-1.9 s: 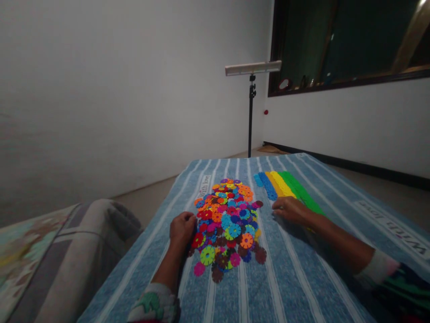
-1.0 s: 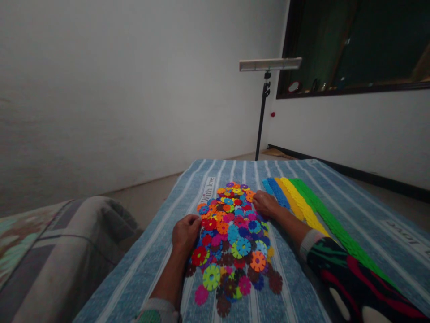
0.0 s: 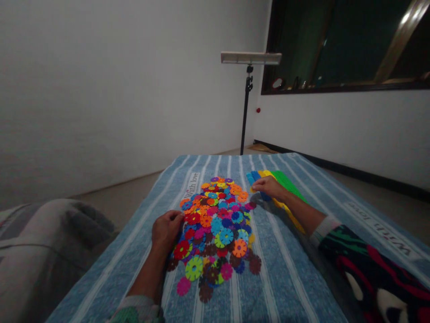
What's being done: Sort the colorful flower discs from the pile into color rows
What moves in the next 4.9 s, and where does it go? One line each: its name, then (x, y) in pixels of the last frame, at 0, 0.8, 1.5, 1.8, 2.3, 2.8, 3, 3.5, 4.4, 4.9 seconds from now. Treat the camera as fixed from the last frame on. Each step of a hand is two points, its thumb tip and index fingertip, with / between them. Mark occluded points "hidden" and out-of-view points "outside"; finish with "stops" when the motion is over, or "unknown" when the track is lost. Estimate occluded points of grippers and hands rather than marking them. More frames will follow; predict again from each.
golden yellow flower disc: (254, 191) (279, 203) hidden hidden hidden hidden hidden hidden hidden hidden
orange flower disc: hidden hidden hidden hidden hidden hidden hidden (237, 192) (233, 185) (240, 178)
right hand: (252, 188)/(252, 191) (271, 199)/(273, 198) (235, 196)/(236, 192) (236, 198)/(238, 194) (236, 199)/(238, 195) unknown

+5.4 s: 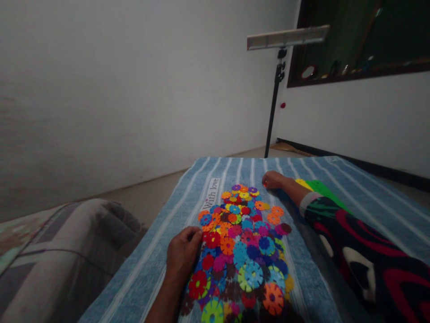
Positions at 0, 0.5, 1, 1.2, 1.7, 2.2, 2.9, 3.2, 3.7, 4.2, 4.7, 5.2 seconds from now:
orange flower disc: (273, 218) (273, 218) (273, 218) (273, 218) (273, 218) (273, 218) (271, 215) (267, 184) (266, 184) (269, 185) hidden hidden
orange flower disc: (261, 206) (261, 206) (261, 206) (261, 206) (261, 206) (261, 206) (261, 206) (261, 206) (261, 206) (258, 205) (264, 191) (269, 186)
right hand: (262, 187)/(262, 183) (265, 189)/(266, 186) (282, 216)/(278, 217) (283, 216)/(279, 216) (274, 223)/(272, 220) (276, 210)/(272, 208) (277, 219)/(273, 219) (266, 188)/(267, 185) (262, 186)/(262, 182) (262, 209)/(263, 207) (260, 189)/(262, 188) (266, 183)/(267, 180)

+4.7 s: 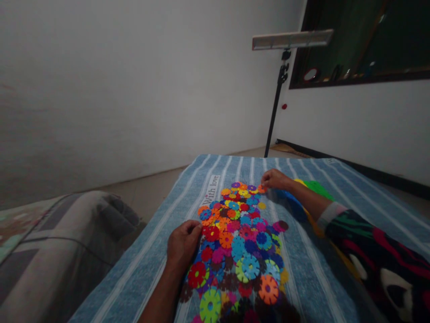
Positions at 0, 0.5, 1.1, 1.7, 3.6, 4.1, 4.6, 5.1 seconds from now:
orange flower disc: hidden hidden hidden hidden hidden (241, 189) (241, 189) (268, 185)
right hand: (258, 188)/(260, 186) (264, 182)/(265, 179) (256, 183)/(258, 180) (238, 189)/(240, 184) unknown

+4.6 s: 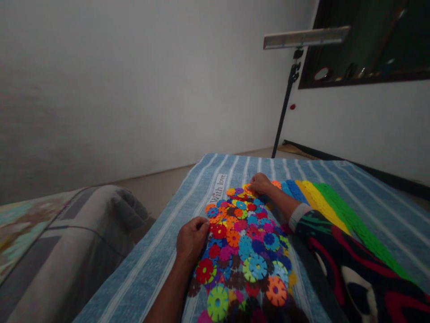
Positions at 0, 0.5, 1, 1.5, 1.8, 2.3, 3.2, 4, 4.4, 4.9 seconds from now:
orange flower disc: (249, 188) (275, 185) (276, 188) stops
yellow flower disc: hidden (247, 187) (247, 187) (247, 187) (247, 187) (246, 187) (251, 193) (253, 191) (306, 214) (380, 265)
right hand: (247, 188)/(250, 185) (273, 182)/(275, 181) (270, 185)/(270, 182) unknown

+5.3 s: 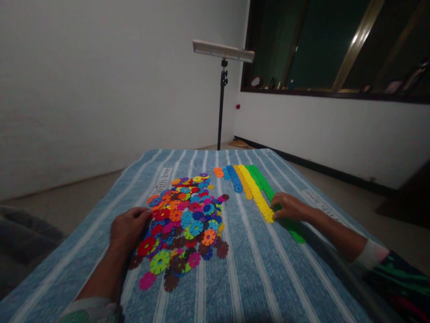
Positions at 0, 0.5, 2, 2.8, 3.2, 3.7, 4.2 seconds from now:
left hand: (149, 211)/(149, 214) (149, 212)/(148, 214) (150, 214)/(151, 216) (148, 218)/(151, 219) stops
right hand: (273, 217)/(270, 212) (271, 222)/(271, 216) (263, 222)/(274, 222) (239, 206)/(242, 205) (202, 189)/(202, 184) stops

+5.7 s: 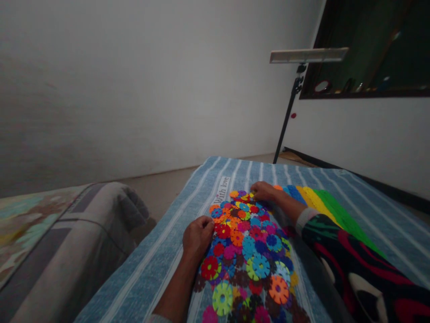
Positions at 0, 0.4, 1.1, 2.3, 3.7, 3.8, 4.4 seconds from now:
yellow flower disc: hidden (251, 194) (357, 253) (392, 305) stops

